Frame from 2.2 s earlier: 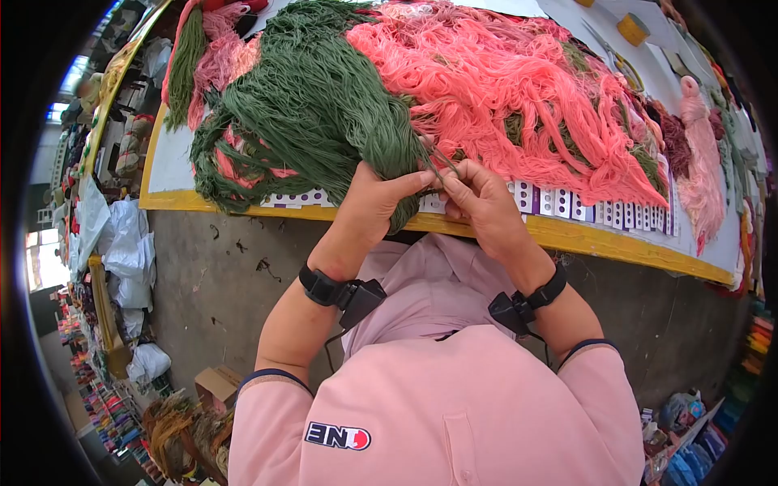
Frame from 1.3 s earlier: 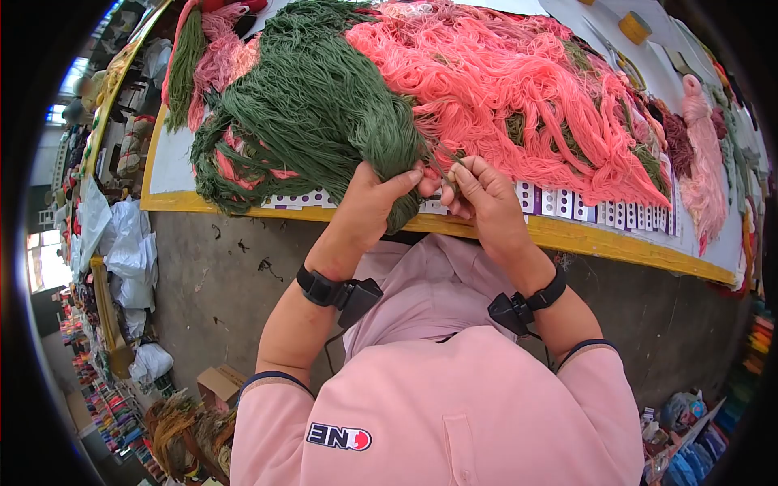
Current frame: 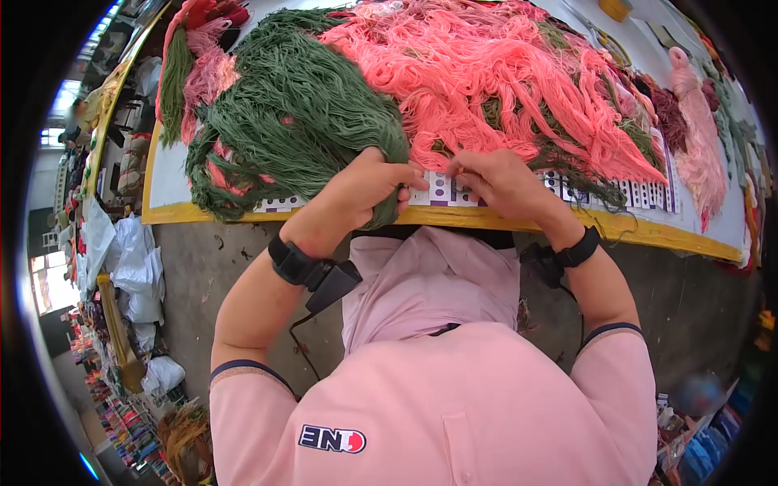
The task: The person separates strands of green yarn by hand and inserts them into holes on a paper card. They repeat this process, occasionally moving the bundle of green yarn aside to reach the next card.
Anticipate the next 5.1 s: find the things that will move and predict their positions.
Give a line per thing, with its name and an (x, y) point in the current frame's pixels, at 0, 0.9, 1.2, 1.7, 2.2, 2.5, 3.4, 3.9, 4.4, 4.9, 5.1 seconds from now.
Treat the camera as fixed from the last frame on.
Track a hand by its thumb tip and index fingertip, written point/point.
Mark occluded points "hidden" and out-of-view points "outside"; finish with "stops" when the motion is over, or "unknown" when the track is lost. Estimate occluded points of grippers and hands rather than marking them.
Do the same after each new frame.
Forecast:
dark green yarn bundle: (295, 115) (303, 115) (301, 115) (299, 116) (300, 113) (310, 113) (312, 112) (297, 117) stops
white and purple card with holes: (452, 191) (444, 190) (444, 192) (437, 190) (435, 189) (448, 190) (438, 188) stops
small bunch of green yarn strands: (565, 170) (571, 177) (570, 186) (570, 186) (571, 187) (565, 188) hidden hidden hidden hidden hidden
left hand: (419, 172)/(424, 174) (432, 179)/(431, 179) (409, 177)/(401, 177) (403, 166)/(408, 168) (403, 155)/(408, 159) (424, 172)/(422, 168) (400, 119)/(431, 124) (379, 133)/(408, 132) (381, 133)/(413, 129) (376, 136)/(403, 132) (378, 139)/(410, 134)
right hand: (463, 177)/(454, 166) (447, 171)/(447, 166) (451, 170)/(452, 164) (448, 190)/(454, 176) (450, 190)/(456, 184) (449, 171)/(452, 184) (458, 144)/(442, 117) (428, 164)/(424, 170) (407, 167)/(406, 170) (419, 169)/(417, 175) (404, 175)/(403, 176)

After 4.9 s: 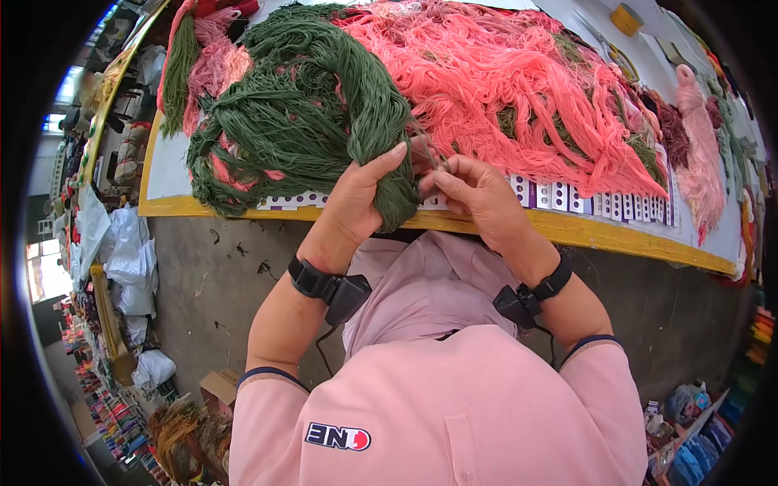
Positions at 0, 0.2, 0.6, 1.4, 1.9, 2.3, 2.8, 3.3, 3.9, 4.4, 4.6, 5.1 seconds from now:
dark green yarn bundle: (308, 113) (307, 114) (307, 113) (297, 117) (271, 112) (329, 116) (332, 110) (340, 109) (308, 108) (355, 100) (344, 105) (334, 106)
white and purple card with holes: (464, 198) (464, 198) (464, 198) (464, 198) (464, 198) (501, 199) (497, 196) (485, 193) (480, 190) (485, 201) stops
small bunch of green yarn strands: (435, 158) (432, 154) (437, 161) (436, 159) (663, 223) (604, 205) (602, 201) (597, 202) (424, 152) hidden hidden hidden
left hand: (395, 139)/(421, 136) (396, 141)/(426, 139) (413, 161)/(413, 127) (329, 136)/(348, 99) (194, 95)/(199, 83) (457, 177)/(469, 181) (477, 188)/(476, 187) (461, 172)/(460, 172) (263, 89)/(270, 86) (452, 114)/(475, 122) (450, 135)/(478, 140) (428, 135)/(459, 138)
right hand: (436, 174)/(434, 181) (420, 179)/(419, 181) (433, 179)/(429, 185) (467, 184)/(462, 194) (717, 229)/(716, 231) (499, 185)/(500, 184) (492, 183)/(491, 177) (494, 187)/(499, 184) (496, 182)/(496, 193) (518, 140)/(499, 135) (489, 157)/(484, 161) (483, 165)/(480, 174)

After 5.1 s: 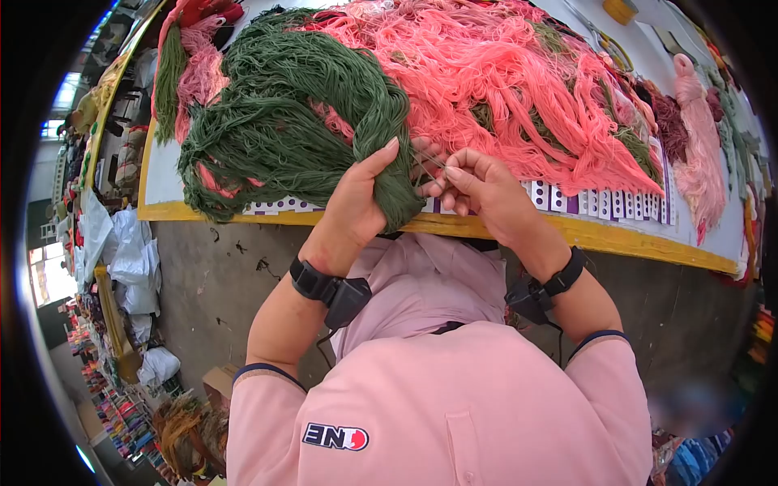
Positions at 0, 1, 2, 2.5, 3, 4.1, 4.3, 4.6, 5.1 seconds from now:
dark green yarn bundle: (298, 118) (303, 117) (307, 116) (278, 119) (319, 113) (324, 119) (325, 117) (330, 117) (271, 113)
white and purple card with holes: (445, 204) (445, 204) (445, 204) (445, 204) (445, 204) (478, 197) (479, 197) (493, 200) (379, 137)
small bunch of green yarn strands: (428, 164) (424, 164) (438, 156) (515, 112) (616, 200) (602, 205) (603, 205) (485, 179) (295, 80)
left hand: (392, 139)/(425, 140) (393, 135)/(428, 133) (413, 155)/(428, 142) (214, 112)/(241, 84) (444, 154)/(452, 161) (456, 184)/(451, 184) (458, 175)/(457, 173) (474, 182)/(473, 182) (225, 60)/(233, 60)
right hand: (449, 167)/(446, 176) (429, 173)/(422, 170) (445, 173)/(443, 178) (625, 162)/(618, 151) (530, 175)/(530, 172) (492, 180)/(494, 177) (492, 187)/(495, 182) (492, 185)/(492, 191) (488, 179)/(492, 191)

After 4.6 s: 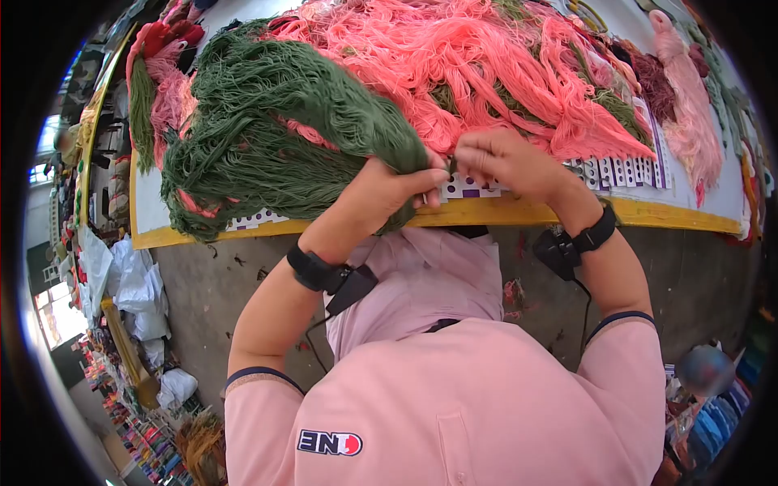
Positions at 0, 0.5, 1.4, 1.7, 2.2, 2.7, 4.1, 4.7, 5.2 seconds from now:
dark green yarn bundle: (282, 128) (234, 130) (269, 128) (272, 130) (280, 133) (268, 118) stops
white and purple card with holes: (464, 185) (345, 136) (430, 187) (437, 184) (463, 190) (459, 183) (426, 195) stops
small bunch of green yarn strands: (452, 164) (253, 94) (402, 168) (414, 162) (445, 170) (387, 159) hidden hidden hidden
left hand: (438, 169)/(439, 169) (181, 89)/(189, 87) (399, 180)/(397, 166) (411, 178)/(405, 169) (436, 180)/(423, 166) (294, 137)/(294, 139) (366, 128)/(409, 126) (404, 174)/(405, 134) (398, 178)/(402, 135)
right hand: (461, 169)/(463, 175) (457, 163)/(464, 175) (483, 126)/(479, 148) (474, 143)/(471, 162) (471, 155)/(473, 173) (459, 152)/(468, 174) (417, 167)/(416, 172) (434, 166)/(430, 174) (443, 162)/(439, 171)

